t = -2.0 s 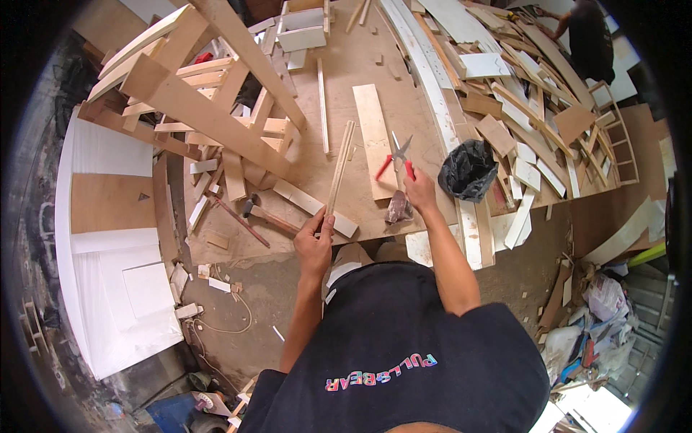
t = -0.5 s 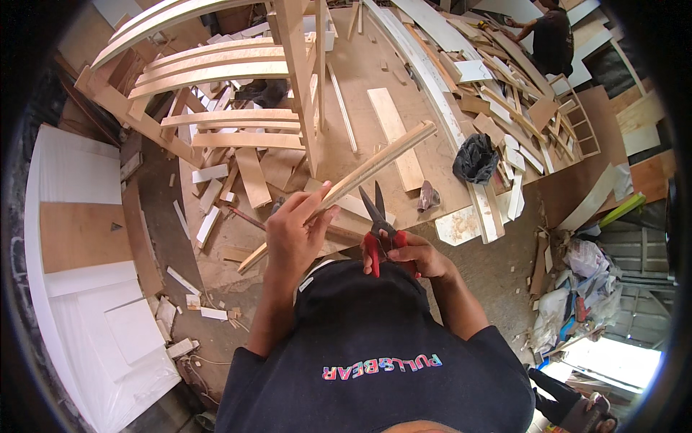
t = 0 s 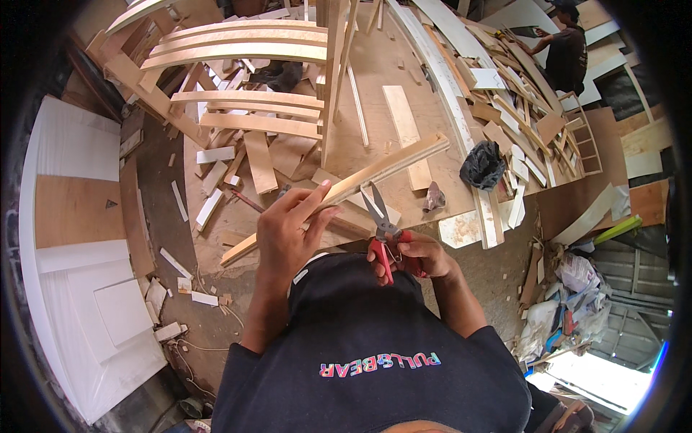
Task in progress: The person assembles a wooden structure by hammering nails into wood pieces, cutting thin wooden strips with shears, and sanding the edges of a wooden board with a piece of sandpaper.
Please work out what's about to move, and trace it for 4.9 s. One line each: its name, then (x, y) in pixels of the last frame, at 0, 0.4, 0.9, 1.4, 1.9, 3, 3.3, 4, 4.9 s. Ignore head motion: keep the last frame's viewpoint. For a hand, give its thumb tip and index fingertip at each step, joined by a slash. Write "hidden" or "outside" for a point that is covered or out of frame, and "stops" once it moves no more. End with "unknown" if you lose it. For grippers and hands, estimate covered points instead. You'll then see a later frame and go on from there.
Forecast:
long thin wooden strip: (333, 196) (318, 199) (321, 201) (314, 199) (311, 203) (367, 190) (398, 190) (453, 198) (463, 191)
red-handled shears: (386, 233) (380, 229) (383, 229) (382, 227) (388, 218) (397, 188) stops
crumpled brown sandpaper: (435, 197) (435, 197) (435, 197) (435, 197) (435, 197) (436, 192) (436, 190) (505, 195) (508, 180)
left hand: (337, 210)/(329, 182) (321, 213)/(315, 186) (325, 213)/(317, 189) (313, 211)/(309, 188) (312, 214)/(310, 192) (365, 204)/(356, 194) (397, 203)/(390, 191) (456, 207)/(451, 190) (465, 200)/(462, 183)
right hand: (400, 245)/(371, 251) (397, 236)/(373, 249) (395, 238)/(374, 246) (395, 231)/(375, 248) (400, 226)/(381, 243) (419, 195)/(436, 190) (424, 193)/(431, 189) (477, 195)/(477, 188) (476, 179)/(484, 189)

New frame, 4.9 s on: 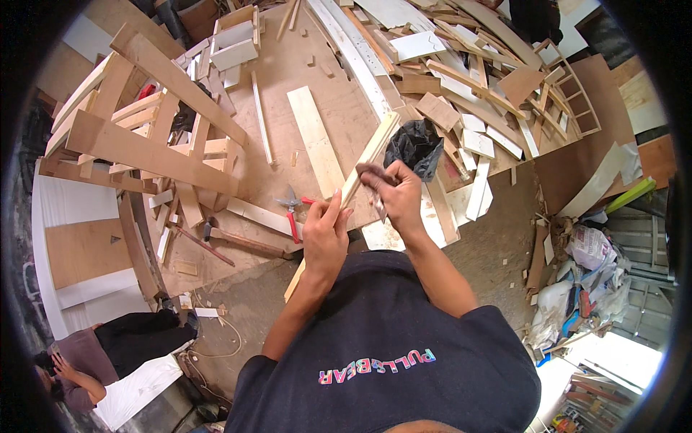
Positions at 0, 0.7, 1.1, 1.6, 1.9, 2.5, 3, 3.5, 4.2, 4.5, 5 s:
long thin wooden strip: (342, 200) (348, 197) (349, 188) (350, 192) (349, 192) (344, 193) (322, 196) (274, 212) (240, 250) (238, 247) (239, 287)
crumpled brown sandpaper: (375, 181) (366, 176) (380, 162) (382, 160) (373, 166) (365, 178) (346, 181) (318, 181) (284, 226) (322, 220) (313, 213)
left hand: (347, 211)/(338, 191) (355, 201)/(348, 184) (357, 197)/(348, 179) (358, 199)/(351, 183) (360, 199)/(353, 183) (350, 199)/(345, 180) (327, 206)/(326, 188) (282, 221)/(280, 202) (242, 257)/(238, 240) (235, 260)/(231, 242) (231, 295)/(239, 279)
right hand: (357, 182)/(374, 192) (360, 171)/(376, 181) (371, 158)/(384, 167) (368, 161)/(382, 169) (368, 161)/(382, 170) (360, 172)/(375, 179) (342, 173)/(355, 181) (307, 180)/(314, 176) (278, 216)/(288, 211) (321, 205)/(326, 199) (277, 263)/(291, 234)

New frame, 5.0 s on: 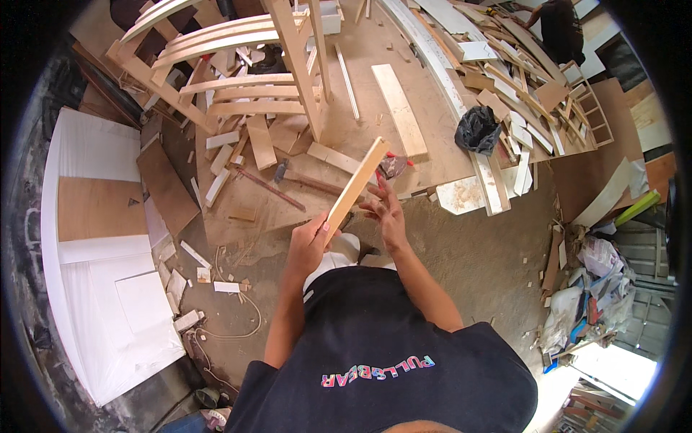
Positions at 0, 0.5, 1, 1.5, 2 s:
long thin wooden strip: (336, 215) (302, 211) (274, 156) (333, 161) (415, 181)
left hand: (327, 221)/(334, 209) (290, 212)/(300, 209) (204, 157)/(199, 144) (259, 127)/(267, 123) (333, 125)/(335, 125)
right hand: (375, 199)/(384, 178) (376, 175)/(385, 157) (366, 181)/(379, 175) (419, 223)/(432, 217) (474, 244)/(476, 239)

